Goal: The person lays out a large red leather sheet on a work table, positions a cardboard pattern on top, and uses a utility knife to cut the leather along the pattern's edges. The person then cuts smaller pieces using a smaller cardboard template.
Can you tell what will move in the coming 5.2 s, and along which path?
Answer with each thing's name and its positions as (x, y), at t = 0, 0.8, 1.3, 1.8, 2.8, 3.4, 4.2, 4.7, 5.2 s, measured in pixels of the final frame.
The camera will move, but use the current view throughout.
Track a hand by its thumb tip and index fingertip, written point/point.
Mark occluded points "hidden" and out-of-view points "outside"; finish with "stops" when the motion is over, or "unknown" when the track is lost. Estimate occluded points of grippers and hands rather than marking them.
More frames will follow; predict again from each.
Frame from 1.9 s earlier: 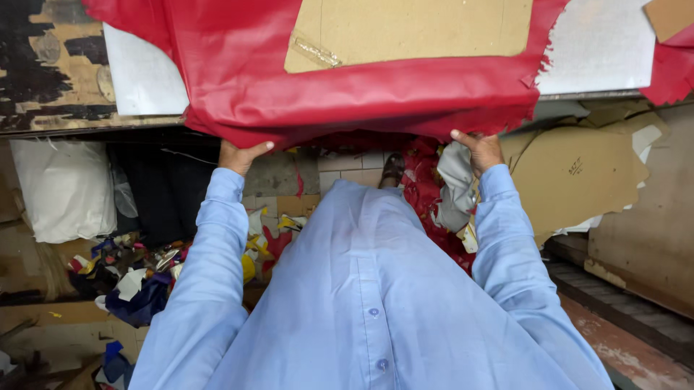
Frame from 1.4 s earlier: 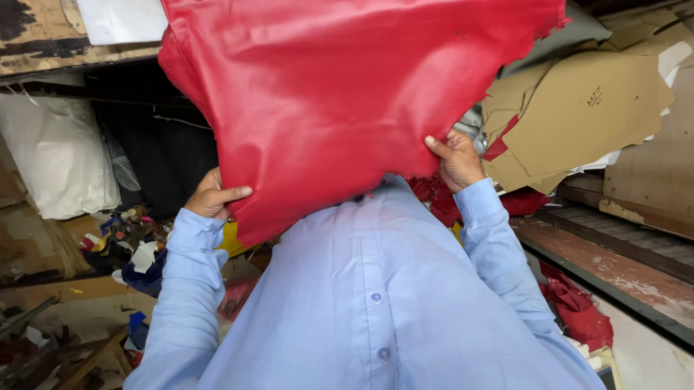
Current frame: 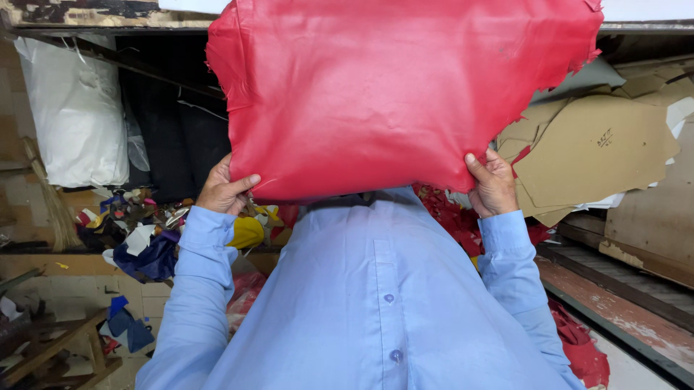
large red leather sheet: (369, 60) (364, 64) (352, 19) outside outside outside outside outside outside
left hand: (256, 179)/(253, 149) (262, 176)/(259, 155) (266, 175)/(257, 157) (318, 43)/(312, 9) (327, 6)/outside outside outside outside outside
right hand: (468, 156)/(465, 139) (470, 156)/(467, 139) (468, 160)/(466, 147) (540, 65)/(557, 46) (540, 12)/outside outside outside outside outside

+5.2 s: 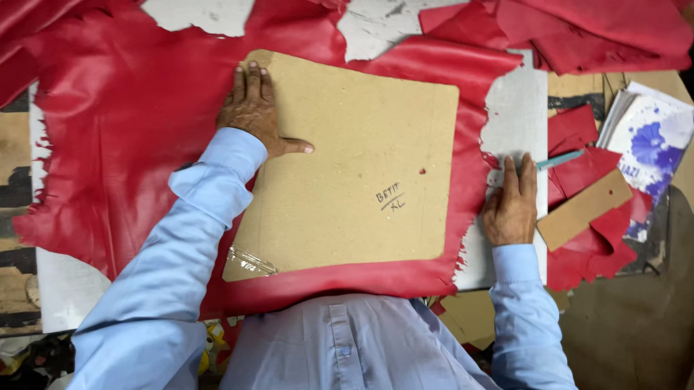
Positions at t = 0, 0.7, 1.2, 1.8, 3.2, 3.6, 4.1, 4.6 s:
large red leather sheet: (184, 146) (184, 146) (171, 117) (208, 146) stops
teal utility knife: (555, 160) (524, 78) (506, 40) (523, 153) (457, 139) (458, 137) (463, 133) (505, 110)
left hand: (311, 151)/(262, 70) (306, 139)/(273, 49) (304, 137)/(279, 49) (413, 84)/(450, 127) (389, 76)/(446, 124) (389, 76)/(447, 123) (380, 72)/(439, 117) (391, 64)/(439, 117)
right hand: (501, 194)/(507, 164) (499, 83)/(523, 73) (484, 45)/(509, 40) (568, 132)/(565, 123) (448, 145)/(462, 119) (448, 142)/(458, 119) (450, 143)/(460, 119) (486, 124)/(501, 105)

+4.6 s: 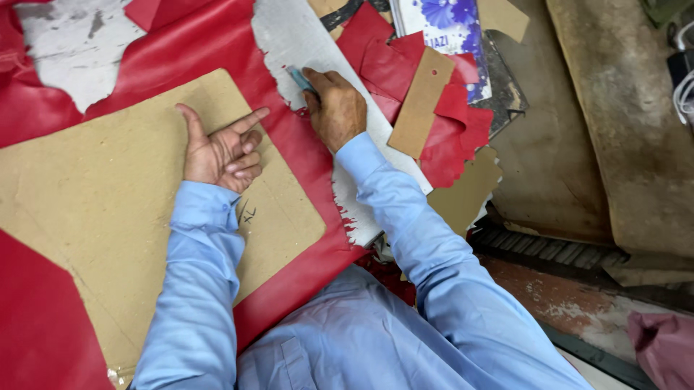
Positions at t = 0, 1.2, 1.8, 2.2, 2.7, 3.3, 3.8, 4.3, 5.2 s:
large cardboard pattern: (152, 222) (152, 222) (152, 222) (152, 222) (152, 222) (162, 232) (177, 203) (197, 195) (215, 201)
teal utility knife: (303, 81) (317, 124) stops
left hand: (170, 106)/(269, 114) (203, 115)/(238, 132) (194, 112)/(266, 112) (185, 113)/(278, 109) (209, 122)/(280, 114) (165, 377)/(127, 364) (174, 359)/(148, 340) (177, 347)/(161, 329) (191, 352)/(172, 334)
right hand: (307, 97)/(304, 74) (333, 209)/(340, 173) (342, 215)/(354, 180) (343, 217)/(352, 186) (341, 231)/(339, 222) (320, 249)/(317, 225) (326, 229)/(327, 205) (328, 226)/(329, 200) (335, 233)/(334, 208)

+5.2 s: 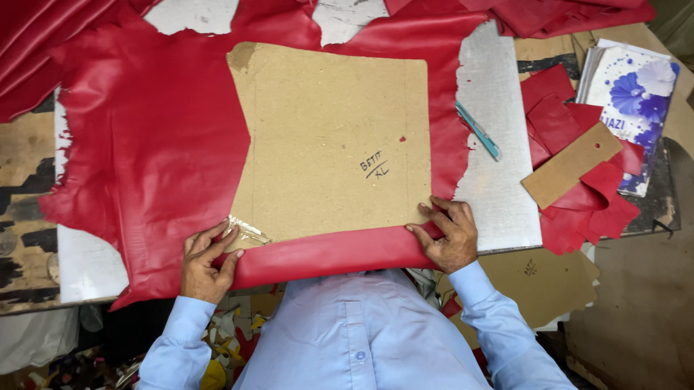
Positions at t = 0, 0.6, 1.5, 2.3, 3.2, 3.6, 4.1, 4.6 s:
large cardboard pattern: (336, 146) (328, 144) (314, 152) stops
teal utility knife: (477, 131) (477, 131) (449, 134) (281, 50) (260, 51) (315, 51) (394, 57) (468, 58)
left hand: (240, 255)/(237, 230) (236, 254)/(233, 229) (254, 158)/(243, 135) (269, 116)/(240, 75) (260, 110)/(229, 65) (258, 104)/(225, 58) (259, 103)/(227, 55) (257, 97)/(228, 47)
right hand: (409, 229)/(423, 207) (409, 229)/(424, 208) (460, 165)/(467, 150) (311, 63)/(308, 57) (288, 72)/(275, 61) (336, 69)/(326, 61) (410, 73)/(403, 66) (484, 63)/(479, 62)

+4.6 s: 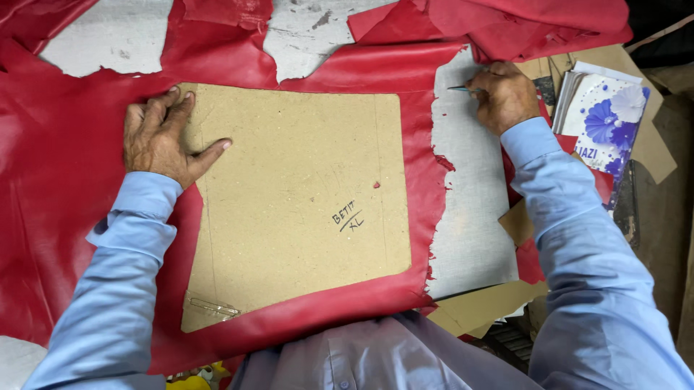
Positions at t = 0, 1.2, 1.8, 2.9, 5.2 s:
teal utility knife: (466, 89) (428, 294) (358, 320) (159, 119) (198, 265)
left hand: (231, 146)/(191, 96) (360, 232)/(365, 169) (234, 199)/(233, 170) (227, 108)/(247, 104) unknown
right hand: (482, 88)/(477, 88) (416, 300)/(418, 258) (376, 323)/(363, 304) (189, 130)/(171, 105) (223, 264)/(231, 241)

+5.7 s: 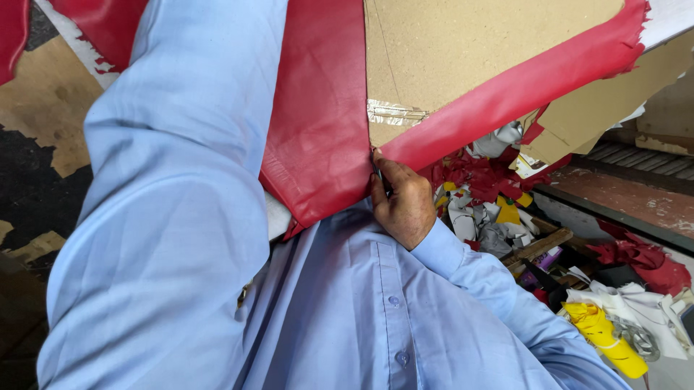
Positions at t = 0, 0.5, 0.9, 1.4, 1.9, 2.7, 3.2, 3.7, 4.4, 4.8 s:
large cardboard pattern: (466, 38) (466, 38) (466, 38) (466, 38) (466, 38) (478, 6) outside (469, 13) (462, 14) outside
teal utility knife: (382, 177) (396, 167) (376, 164) (453, 142) (680, 58) (599, 104) (596, 99) (585, 111) (592, 108) (613, 97)
right hand: (375, 181)/(376, 156) (413, 186)/(393, 168) (396, 169)/(377, 166) (438, 162)/(419, 146) (656, 83)/(636, 64) (581, 102)/(595, 69) (593, 104)/(599, 64) (572, 102)/(578, 80) (582, 95)/(582, 77) (602, 92)/(614, 61)

